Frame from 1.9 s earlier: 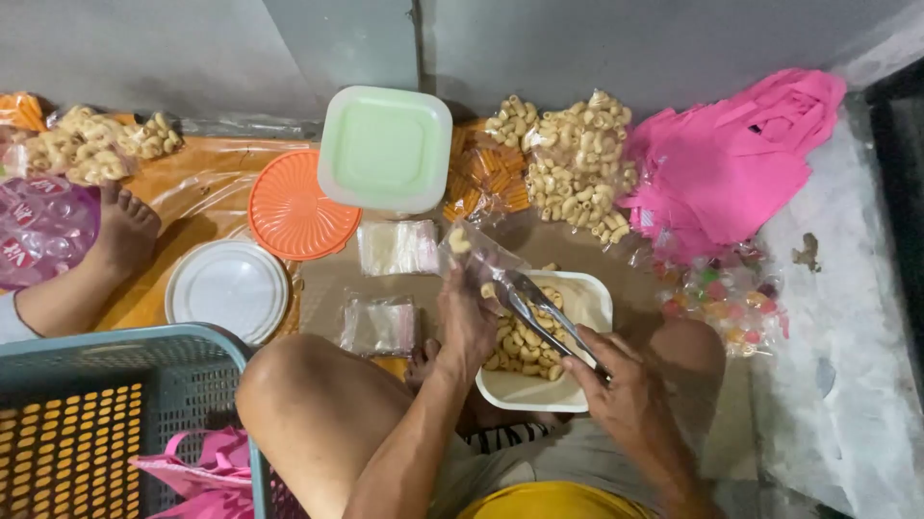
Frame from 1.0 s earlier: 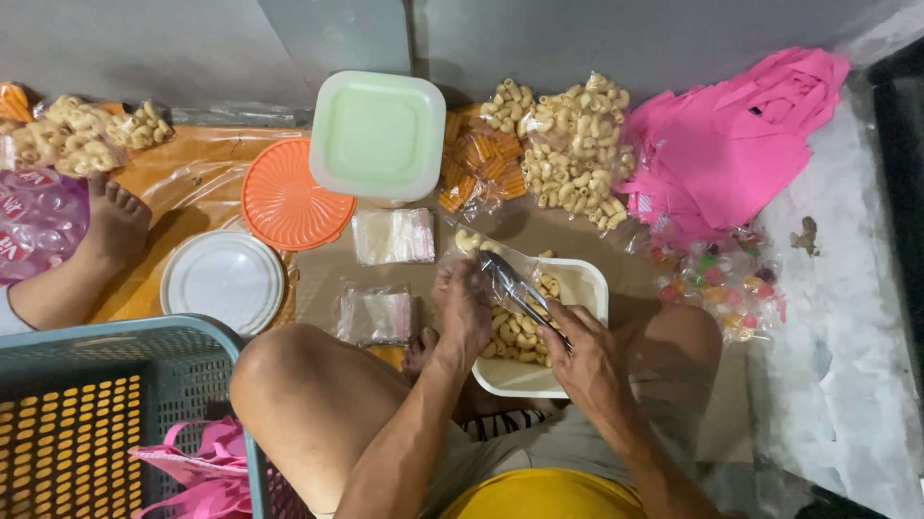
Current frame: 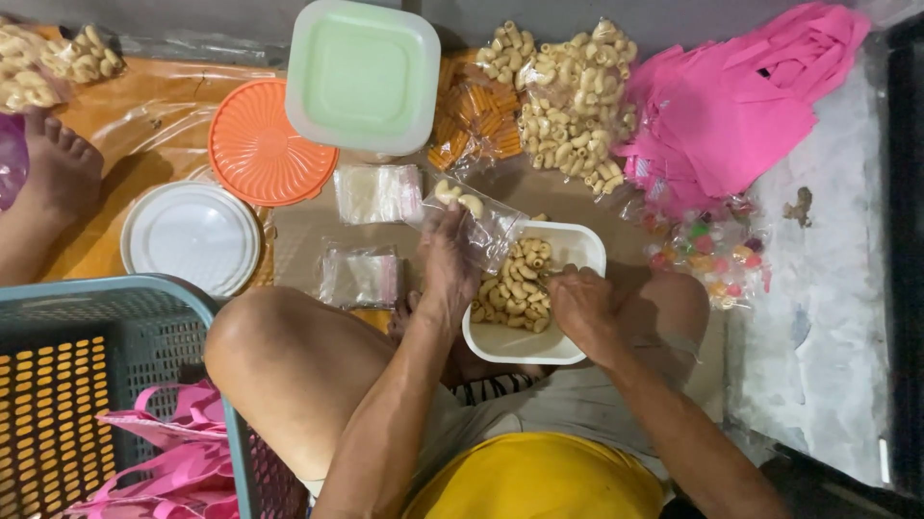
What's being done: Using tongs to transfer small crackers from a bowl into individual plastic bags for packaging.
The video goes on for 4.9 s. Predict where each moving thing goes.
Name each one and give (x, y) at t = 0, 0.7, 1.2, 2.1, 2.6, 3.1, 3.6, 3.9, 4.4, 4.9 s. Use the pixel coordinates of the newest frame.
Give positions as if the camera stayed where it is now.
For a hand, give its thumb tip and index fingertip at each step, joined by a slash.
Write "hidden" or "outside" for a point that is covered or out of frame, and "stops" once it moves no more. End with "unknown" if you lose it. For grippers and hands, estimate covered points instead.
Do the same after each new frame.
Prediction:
metal tongs: (544, 281) (561, 278) (534, 271) (522, 254) (524, 265) (537, 283) (535, 298) (575, 292) (537, 281) (522, 274)
left hand: (455, 201)/(450, 204) (463, 210)/(459, 219) (481, 215)/(482, 214) (457, 196)/(476, 215) (453, 201)/(475, 207) (423, 201)/(446, 201) (416, 196)/(440, 193) (416, 200)/(445, 188) (427, 196)/(466, 185) (446, 198)/(472, 194)
right hand: (561, 290)/(563, 297) (582, 306)/(580, 271) (550, 303)/(548, 270) (538, 290)/(546, 254) (541, 301)/(542, 268) (555, 303)/(551, 293) (548, 309)/(545, 317) (593, 326)/(594, 297) (549, 316)/(554, 283) (541, 306)/(536, 279)

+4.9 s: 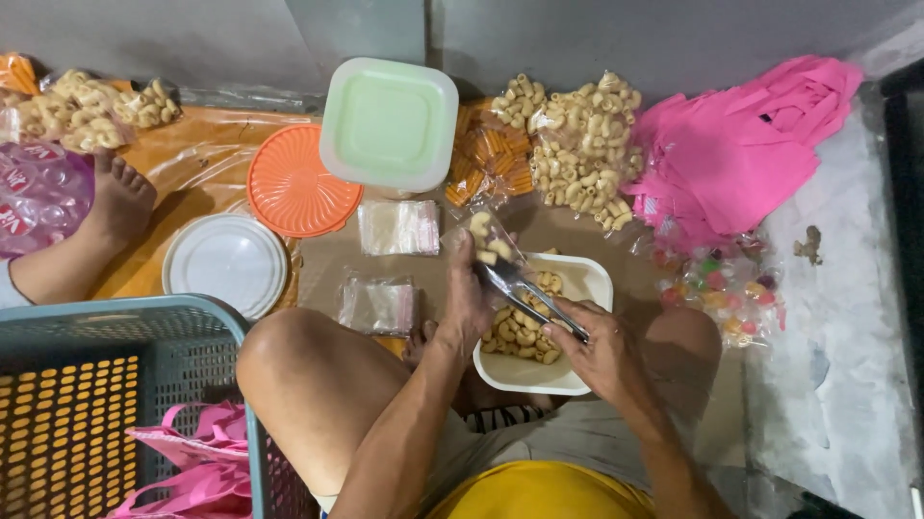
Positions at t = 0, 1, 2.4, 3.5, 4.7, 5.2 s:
metal tongs: (531, 298) (529, 293) (549, 302) (526, 286) (577, 304) (550, 299)
left hand: (462, 227)/(486, 224) (474, 230)/(491, 232) (454, 230)/(466, 230) (467, 237)/(473, 230) (459, 226)/(458, 220) (457, 235)/(464, 230)
right hand: (549, 329)/(544, 303) (541, 324)/(538, 302) (566, 333)/(568, 303) (542, 320)/(546, 291) (601, 340)/(603, 308) (567, 333)/(568, 300)

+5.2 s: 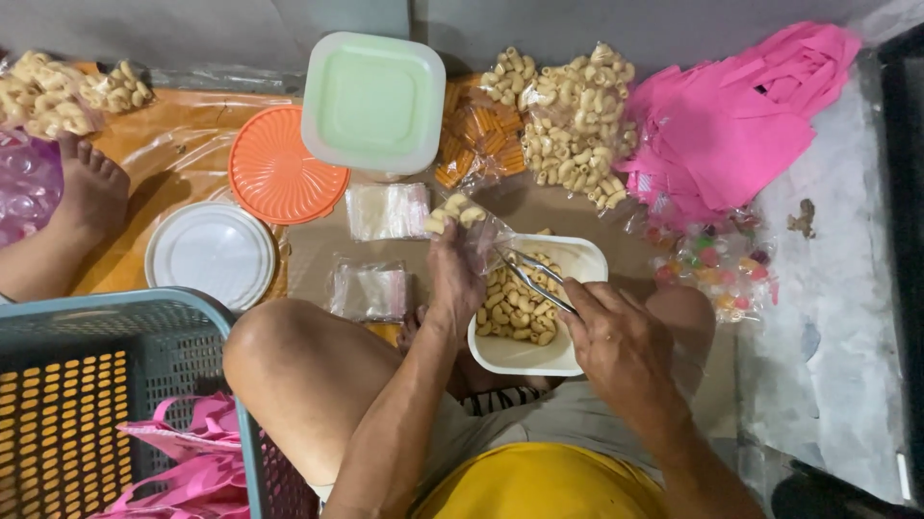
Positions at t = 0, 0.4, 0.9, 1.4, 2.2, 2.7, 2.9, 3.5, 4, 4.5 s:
metal tongs: (544, 281) (569, 288) (515, 276) (536, 292) (544, 288) (532, 281) (531, 285) (564, 291) (554, 285) (571, 296)
left hand: (447, 217)/(455, 212) (445, 224)/(456, 214) (436, 225)/(453, 215) (437, 216)/(451, 204) (458, 214)/(467, 205) (472, 213)/(486, 207) (484, 211)/(489, 211) (466, 204)/(456, 199) (467, 208)/(464, 207) (455, 205)/(454, 202)
right hand: (562, 315)/(563, 282) (587, 324)/(592, 292) (523, 321)/(535, 293) (545, 331)/(554, 302) (563, 327)/(572, 289) (544, 314)/(552, 284) (538, 315)/(545, 283) (568, 315)/(572, 308) (563, 290)/(569, 299) (603, 331)/(605, 313)

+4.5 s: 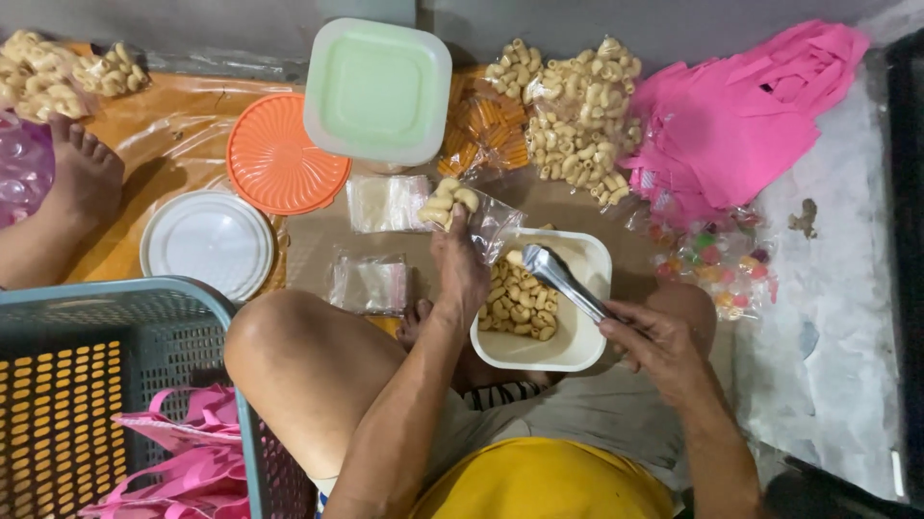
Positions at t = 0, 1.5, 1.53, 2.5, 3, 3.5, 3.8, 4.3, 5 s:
metal tongs: (575, 291) (554, 262) (556, 262) (571, 280) (562, 276) (559, 268) (541, 258) (570, 282) (521, 289)
left hand: (460, 198)/(459, 195) (495, 215)/(471, 199) (496, 215)/(471, 198) (498, 211)/(471, 197) (498, 231)/(458, 209) (495, 203)/(473, 201) (486, 209)/(477, 208) (476, 209)/(467, 210) (478, 209)/(465, 195)
right hand: (607, 327)/(609, 309) (563, 298)/(575, 267) (567, 300)/(580, 268) (585, 315)/(592, 283) (575, 313)/(585, 280) (568, 301)/(578, 269) (549, 290)/(554, 262) (584, 309)/(590, 282) (539, 292)/(545, 301)

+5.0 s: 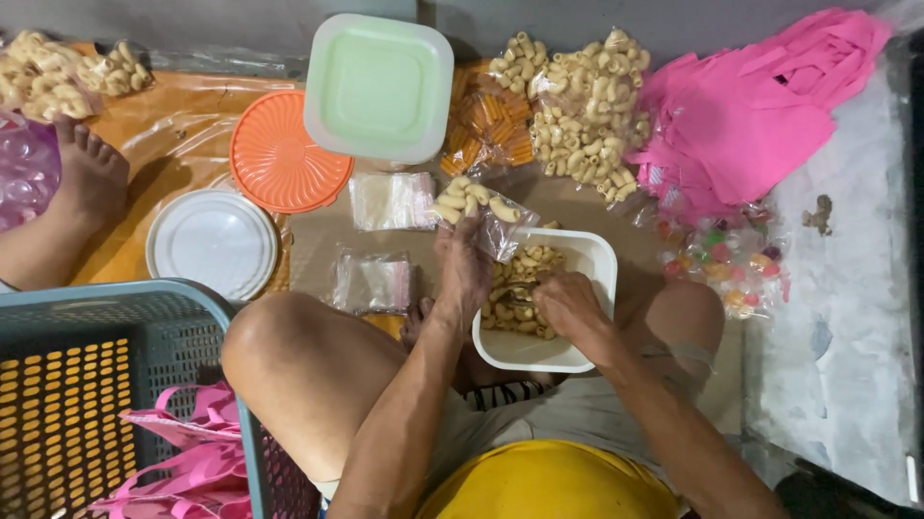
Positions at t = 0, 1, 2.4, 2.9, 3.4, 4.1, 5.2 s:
metal tongs: (524, 290) (545, 266) (581, 300) (545, 283) (557, 289) (563, 280) (545, 268)
left hand: (479, 211)/(465, 196) (478, 218)/(471, 205) (479, 217)/(478, 206) (483, 220)/(485, 212) (495, 213)/(485, 197) (504, 220)/(483, 205) (483, 209)/(476, 208)
right hand: (542, 293)/(548, 303) (565, 305)/(569, 271) (607, 335)/(603, 302) (572, 321)/(567, 284) (573, 317)/(576, 281) (583, 312)/(577, 276) (558, 300)/(557, 273)

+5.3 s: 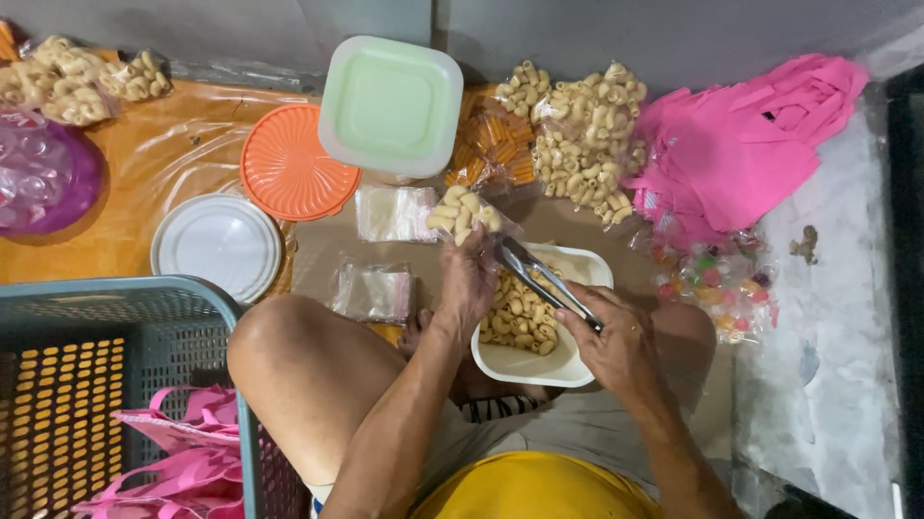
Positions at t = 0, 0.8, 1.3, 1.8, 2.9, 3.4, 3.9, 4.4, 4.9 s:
metal tongs: (547, 283) (560, 313) (535, 319) (581, 286) (573, 327) (536, 282) (566, 300) (532, 297) (569, 307)
small clear plastic bag of crackers: (471, 221) (472, 220) (474, 218) (493, 225) (479, 219) stops
left hand: (480, 220)/(476, 217) (482, 216)/(471, 208) (481, 208)/(475, 208) (497, 228)/(496, 214) (489, 209)/(483, 210) (490, 205)/(482, 211) (488, 207)/(481, 211) (487, 214)/(482, 214) (485, 228)/(479, 216)
right hand: (559, 312)/(561, 284) (577, 338)/(581, 318) (557, 333)/(559, 339) (644, 328)/(620, 295) (594, 344)/(587, 317) (552, 293)/(552, 289) (579, 324)/(585, 299) (541, 316)/(551, 316) (583, 338)/(587, 305)

